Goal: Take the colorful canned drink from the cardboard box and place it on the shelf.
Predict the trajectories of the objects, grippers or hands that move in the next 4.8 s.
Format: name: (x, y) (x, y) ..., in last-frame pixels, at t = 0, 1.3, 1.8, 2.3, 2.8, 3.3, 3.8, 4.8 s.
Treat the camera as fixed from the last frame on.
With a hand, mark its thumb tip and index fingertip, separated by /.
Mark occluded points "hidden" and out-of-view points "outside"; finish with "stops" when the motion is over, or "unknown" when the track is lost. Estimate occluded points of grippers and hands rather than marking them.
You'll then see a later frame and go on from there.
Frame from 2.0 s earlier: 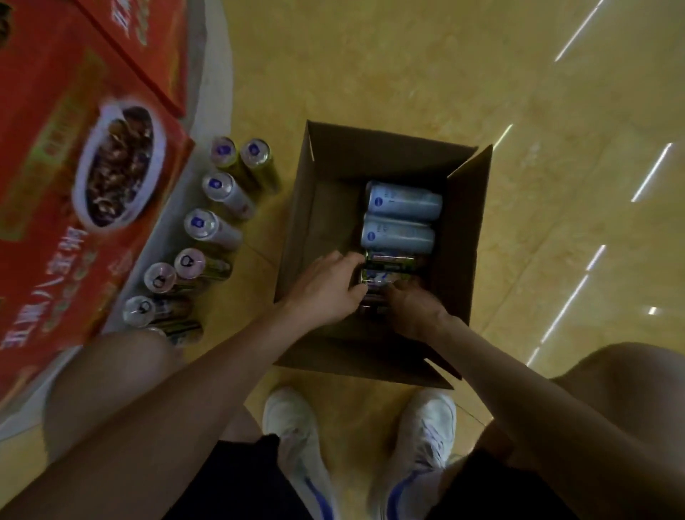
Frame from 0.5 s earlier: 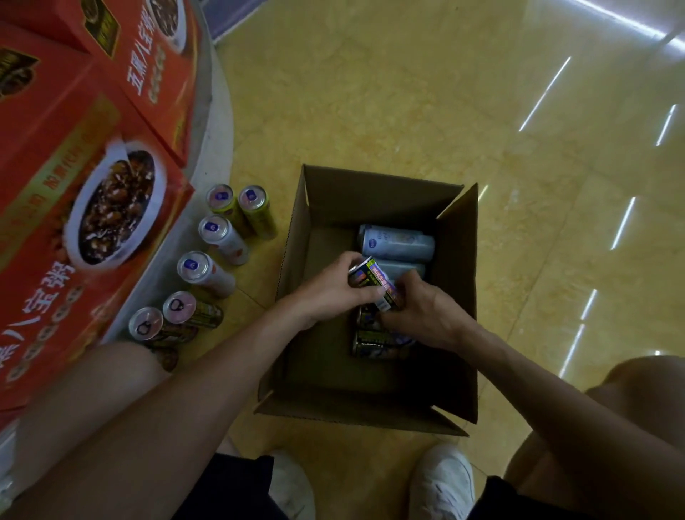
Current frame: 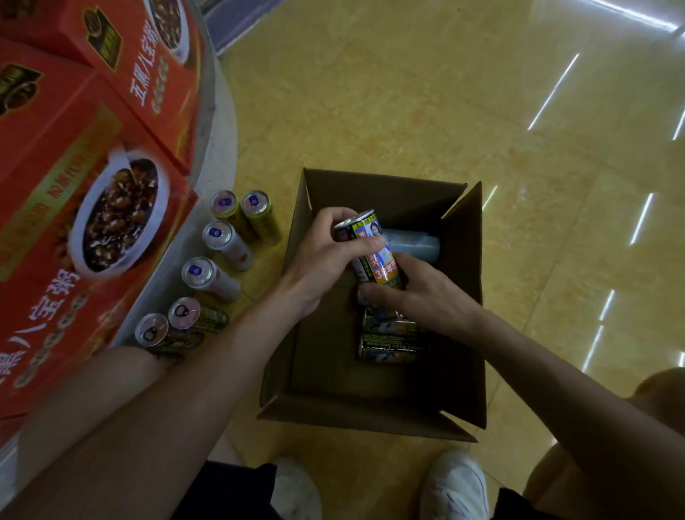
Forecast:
colorful slim drink can: (370, 251) (375, 306) hidden hidden hidden hidden hidden hidden
left hand: (383, 243)/(362, 220) (406, 279)/(365, 270) unknown
right hand: (360, 286)/(374, 275) (372, 350)/(366, 320) unknown

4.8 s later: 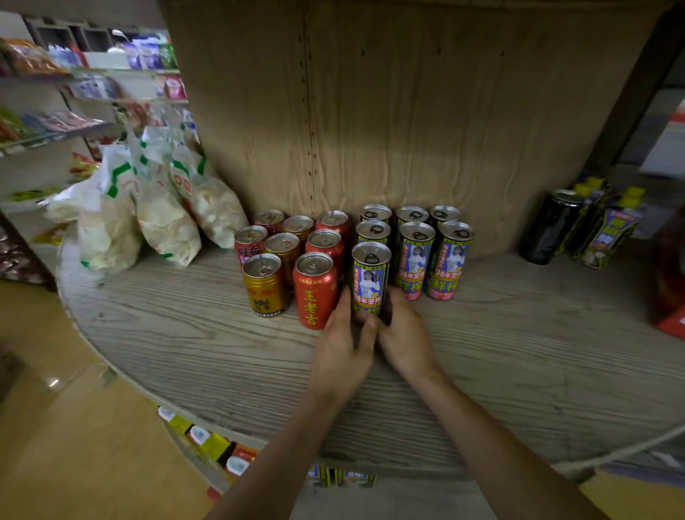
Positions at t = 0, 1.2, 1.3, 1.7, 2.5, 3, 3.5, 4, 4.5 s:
left hand: (375, 318)/(353, 281) (372, 340)/(357, 296) (371, 357)/(364, 310) (386, 472)/(387, 448) outside outside outside outside outside
right hand: (360, 315)/(376, 290) (378, 350)/(388, 309) (383, 360)/(385, 332) (404, 476)/(425, 497) outside outside outside outside outside

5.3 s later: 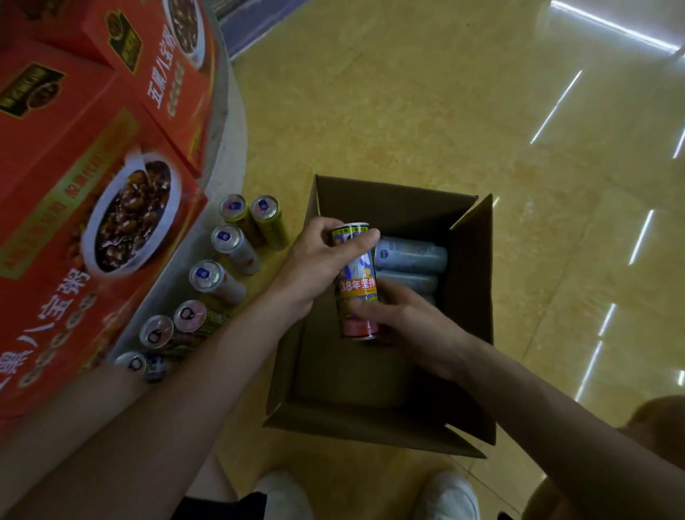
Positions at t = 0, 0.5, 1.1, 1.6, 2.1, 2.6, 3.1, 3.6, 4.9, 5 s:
colorful slim drink can: (355, 281) (370, 283) (410, 307) hidden hidden hidden hidden hidden hidden hidden
left hand: (380, 235)/(352, 229) (366, 250)/(365, 250) (428, 207)/(418, 232) unknown
right hand: (349, 306)/(347, 291) (363, 308)/(366, 299) (434, 386)/(415, 337) unknown

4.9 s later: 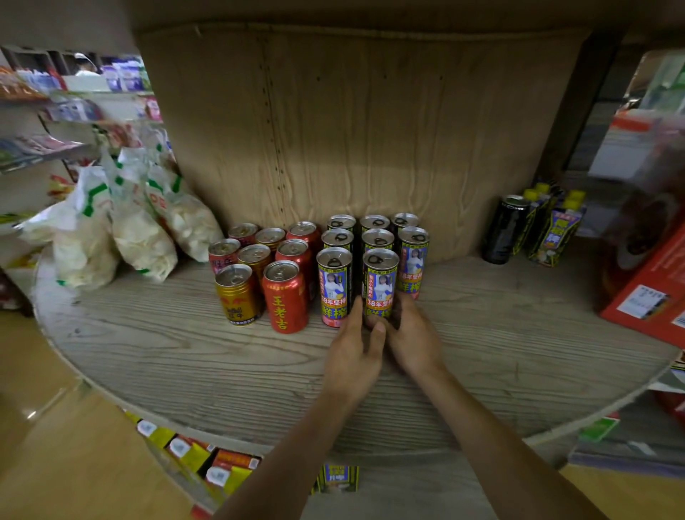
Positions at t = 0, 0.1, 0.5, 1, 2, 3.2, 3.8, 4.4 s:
left hand: (385, 321)/(359, 294) (383, 321)/(357, 294) (380, 324)/(360, 294) (381, 368)/(377, 327) outside outside outside outside
right hand: (367, 315)/(387, 294) (369, 315)/(386, 296) (368, 312)/(387, 297) (399, 368)/(402, 345) outside outside outside outside

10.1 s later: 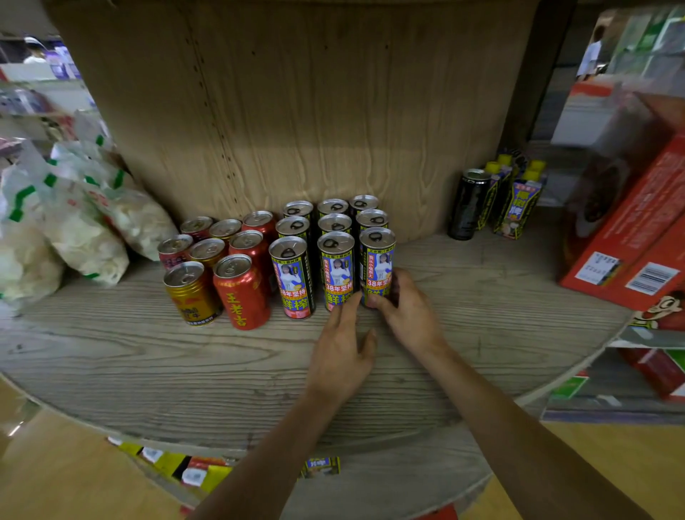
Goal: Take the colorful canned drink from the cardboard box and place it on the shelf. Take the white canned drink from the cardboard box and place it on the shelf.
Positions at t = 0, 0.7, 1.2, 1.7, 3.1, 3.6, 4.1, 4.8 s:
left hand: (373, 333)/(357, 293) (369, 339)/(356, 294) (368, 340)/(355, 294) (372, 345)/(362, 302) outside outside outside outside
right hand: (366, 299)/(381, 276) (369, 299)/(384, 280) (372, 300)/(387, 278) (391, 333)/(396, 303) outside outside outside outside

